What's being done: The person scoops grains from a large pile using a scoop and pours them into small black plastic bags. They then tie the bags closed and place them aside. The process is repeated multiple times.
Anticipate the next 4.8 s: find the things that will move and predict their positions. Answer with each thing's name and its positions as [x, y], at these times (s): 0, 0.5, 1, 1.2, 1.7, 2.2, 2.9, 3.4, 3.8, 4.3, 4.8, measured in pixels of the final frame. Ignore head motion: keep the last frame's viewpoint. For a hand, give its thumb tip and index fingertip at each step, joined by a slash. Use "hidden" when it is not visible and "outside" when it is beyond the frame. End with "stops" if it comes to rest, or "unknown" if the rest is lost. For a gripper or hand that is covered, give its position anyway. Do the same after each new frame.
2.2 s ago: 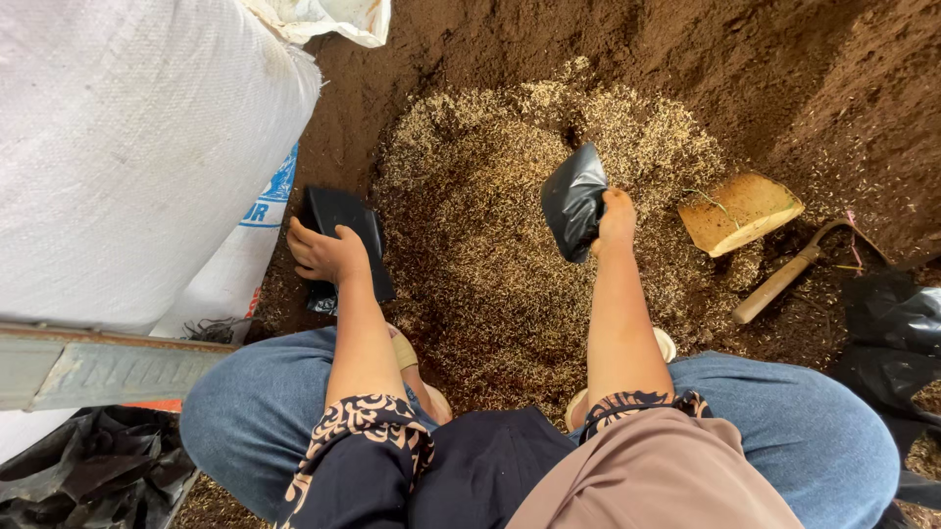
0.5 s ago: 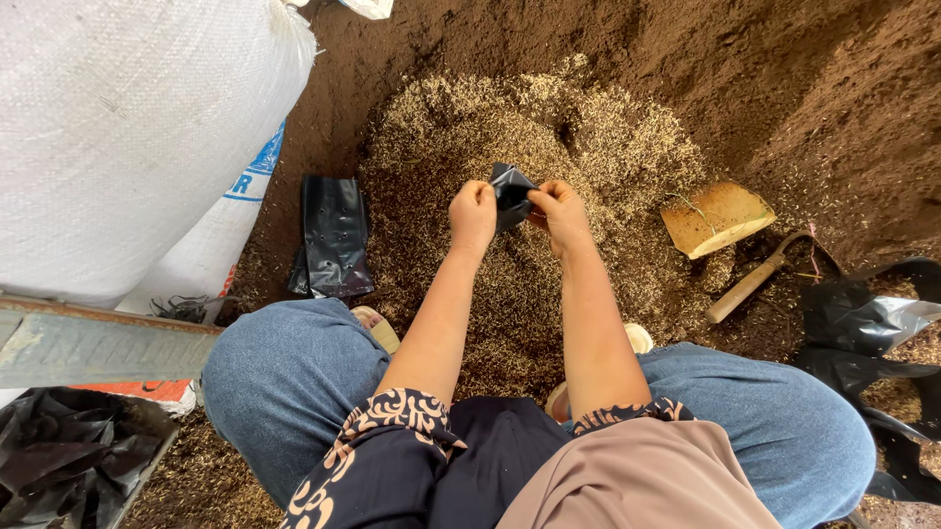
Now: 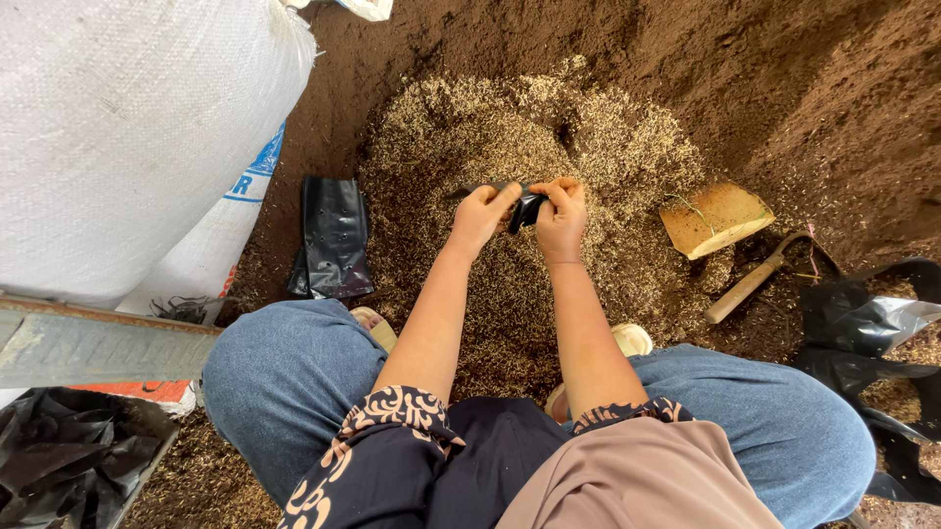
black plastic planting bag: [520, 209] [506, 200] [513, 198] [518, 227] [506, 225] [514, 242] [550, 220] [572, 221] [518, 233] [515, 215] [497, 240]
left hand: [513, 189]/[510, 202] [508, 204]/[506, 207] [514, 223]/[512, 215] [503, 219]/[501, 217] [505, 210]/[489, 201] [488, 197]/[487, 203] [531, 212]/[535, 215] [538, 239]/[544, 223] [494, 209]/[496, 208] [490, 219]/[488, 220] [492, 218]/[476, 213]
right hand: [546, 199]/[532, 192] [570, 199]/[559, 194] [537, 198]/[545, 212] [539, 203]/[542, 212] [528, 211]/[525, 206] [545, 197]/[546, 203] [544, 212]/[546, 208] [556, 197]/[551, 196] [592, 203]/[591, 209] [543, 221]/[545, 215] [525, 244]/[522, 240]

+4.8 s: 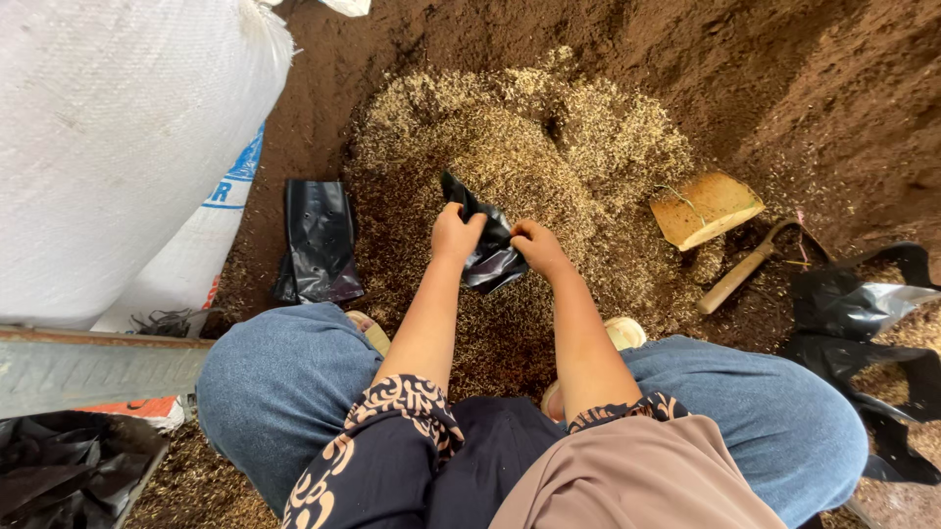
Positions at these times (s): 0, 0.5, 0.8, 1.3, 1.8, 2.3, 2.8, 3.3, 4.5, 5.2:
black plastic planting bag: [487, 240] [503, 229] [510, 231] [505, 254] [553, 223] [504, 210] [498, 204] [503, 208] [505, 219] [493, 241]
left hand: [481, 217]/[465, 213] [482, 211]/[476, 212] [489, 215]/[478, 213] [489, 203]/[485, 207] [518, 255]/[513, 210] [477, 199]/[468, 201] [452, 206]/[455, 194] [461, 212]/[467, 199] [455, 226]/[453, 220] [452, 224]/[445, 215]
right hand: [515, 242]/[512, 239] [533, 206]/[537, 212] [534, 200]/[537, 203] [520, 197]/[523, 200] [596, 200]/[592, 203] [543, 184]/[534, 177] [493, 232]/[507, 201] [509, 229]/[496, 223] [543, 224]/[538, 222] [480, 248]/[480, 233]

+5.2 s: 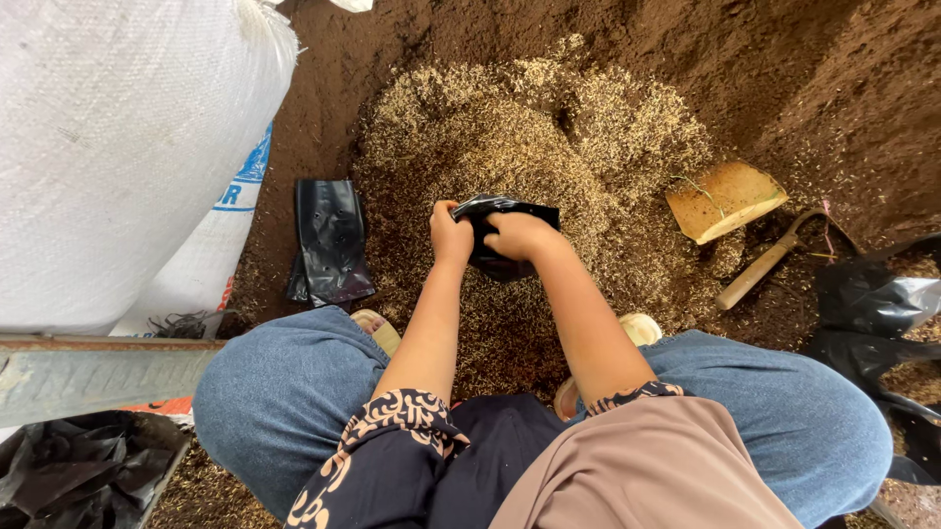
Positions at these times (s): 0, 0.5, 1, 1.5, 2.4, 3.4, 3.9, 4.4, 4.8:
black plastic planting bag: [503, 235] [508, 218] [496, 132] [500, 113] [510, 172] [510, 172] [507, 184] [521, 166] [521, 179]
yellow plastic scoop: [725, 201] [725, 201] [725, 201] [729, 209] [628, 213] [593, 249] [610, 233] [621, 201] [597, 187]
left hand: [462, 216]/[455, 208] [476, 203]/[472, 194] [437, 166]/[445, 165] [428, 165]/[454, 160] [471, 255]/[439, 250] [559, 257]/[551, 223] [504, 214]/[466, 161] [509, 180]/[488, 144] [518, 208]/[519, 179]
right hand: [491, 241]/[490, 225] [525, 251]/[509, 227] [713, 178]/[721, 168] [722, 230]/[751, 237] [649, 213]/[666, 190] [595, 250]/[586, 255] [623, 230]/[626, 240] [644, 191]/[648, 198] [589, 174]/[608, 197]

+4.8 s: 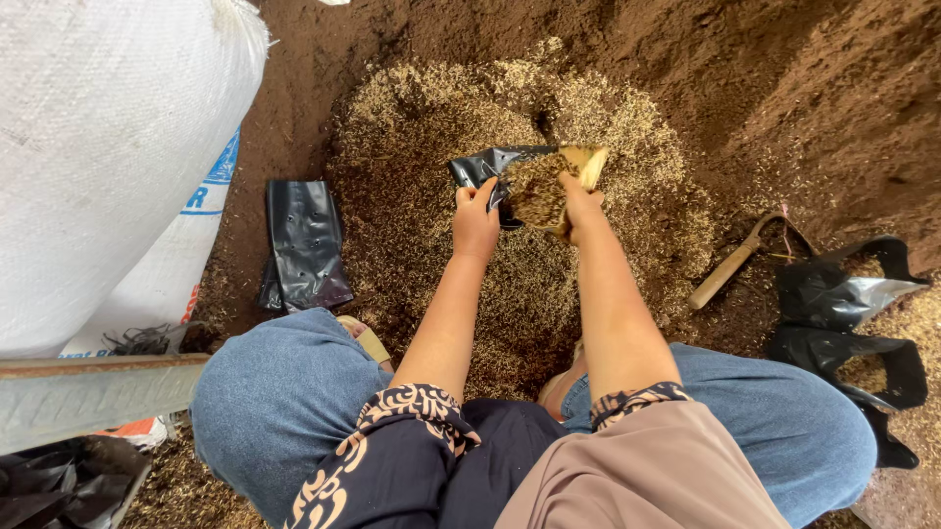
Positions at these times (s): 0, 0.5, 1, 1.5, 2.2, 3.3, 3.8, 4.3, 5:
black plastic planting bag: [493, 181] [464, 192] [456, 195] [466, 185] [430, 176] [398, 218] stops
yellow plastic scoop: [566, 187] [490, 133] [582, 210] [580, 224] [580, 224] [581, 227] [573, 215] [568, 225] [534, 197]
thin pale green string: [657, 172] [657, 172] [657, 172] [496, 196] [610, 158] stops
left hand: [490, 208]/[490, 179] [433, 194]/[425, 185] [434, 200]/[425, 194] [422, 186]/[419, 181] [372, 163]/[374, 152] [517, 210]/[497, 189] [503, 193]/[475, 182] [527, 198]/[520, 176] [377, 174]/[372, 174]
right hand: [558, 174]/[577, 196] [475, 168]/[525, 106] [600, 206]/[641, 198] [519, 183]/[513, 181] [478, 173]/[479, 179] [594, 246]/[617, 230] [588, 245]/[608, 212] [562, 239]/[578, 237] [551, 192]/[556, 200]

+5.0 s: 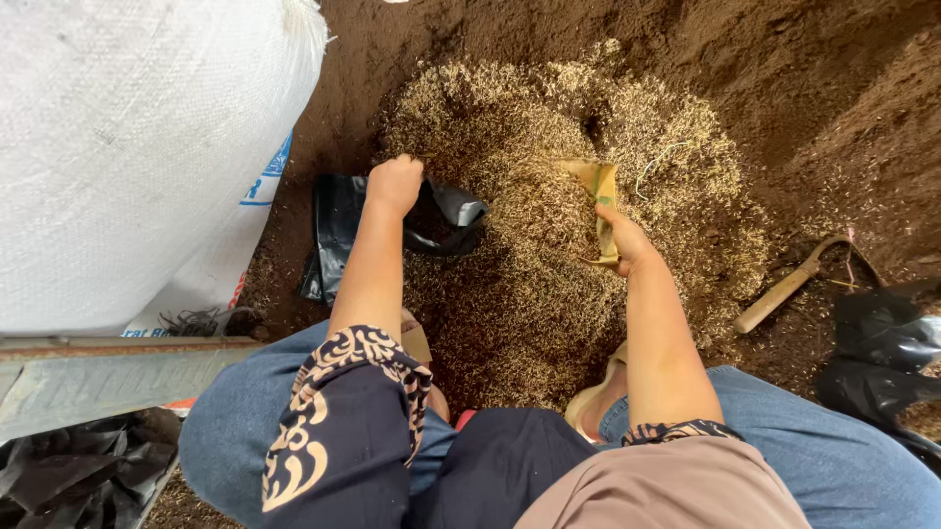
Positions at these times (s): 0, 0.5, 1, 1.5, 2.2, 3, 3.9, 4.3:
black plastic planting bag: [440, 219] [530, 192] [556, 218] [553, 229] [584, 228] [591, 217] [556, 221] [563, 213]
yellow plastic scoop: [582, 212] [652, 201] [668, 233] [614, 214] [772, 141] hidden [667, 244] [667, 244]
left hand: [421, 176]/[415, 176] [523, 125]/[518, 137] [523, 188]/[516, 198] [551, 233]/[544, 236] [572, 191]/[547, 175] [686, 181]/[681, 165] [497, 196]/[496, 201] [463, 228]/[462, 226]
right hand: [599, 207]/[602, 215] [685, 198]/[675, 205] [695, 230]/[688, 246] [605, 215]/[614, 236] [736, 175]/[834, 107] unknown

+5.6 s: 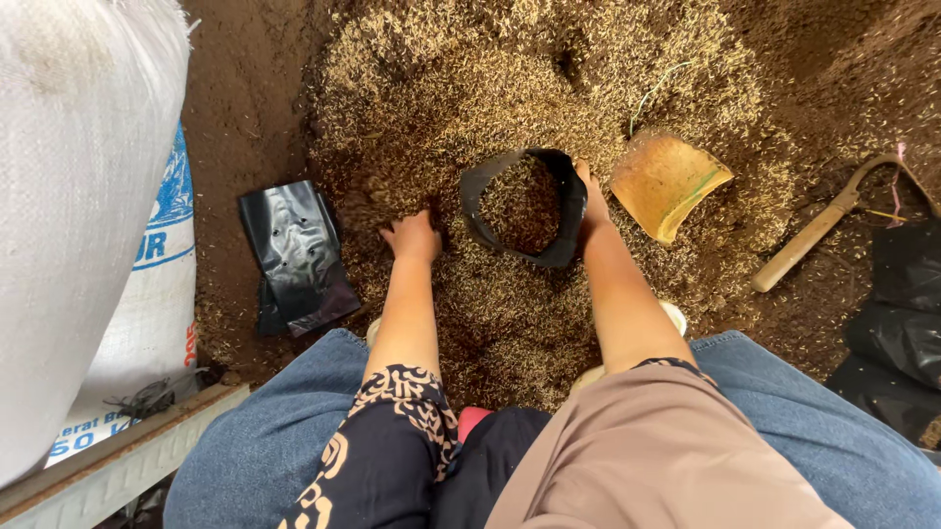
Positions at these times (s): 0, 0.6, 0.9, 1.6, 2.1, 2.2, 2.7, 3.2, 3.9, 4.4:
black plastic planting bag: [523, 206] [516, 235] [516, 263] [529, 276] [553, 279] [551, 280] [546, 297] [545, 302] [556, 273] [558, 288]
left hand: [436, 237]/[426, 221] [486, 216]/[479, 225] [469, 210]/[465, 219] [567, 277]/[559, 281] [551, 268]/[542, 266] [542, 260]/[529, 249] [521, 241]/[513, 245] [534, 245]/[512, 243] [541, 248]/[540, 250] [558, 294]/[556, 291]
right hand: [557, 187]/[567, 167] [560, 191]/[564, 191] [566, 196]/[565, 196] [533, 256]/[540, 248] [543, 246]/[547, 237] [553, 234]/[555, 223] [591, 232]/[587, 216] [574, 204]/[559, 201] [543, 255]/[544, 241] [544, 279]/[550, 256]

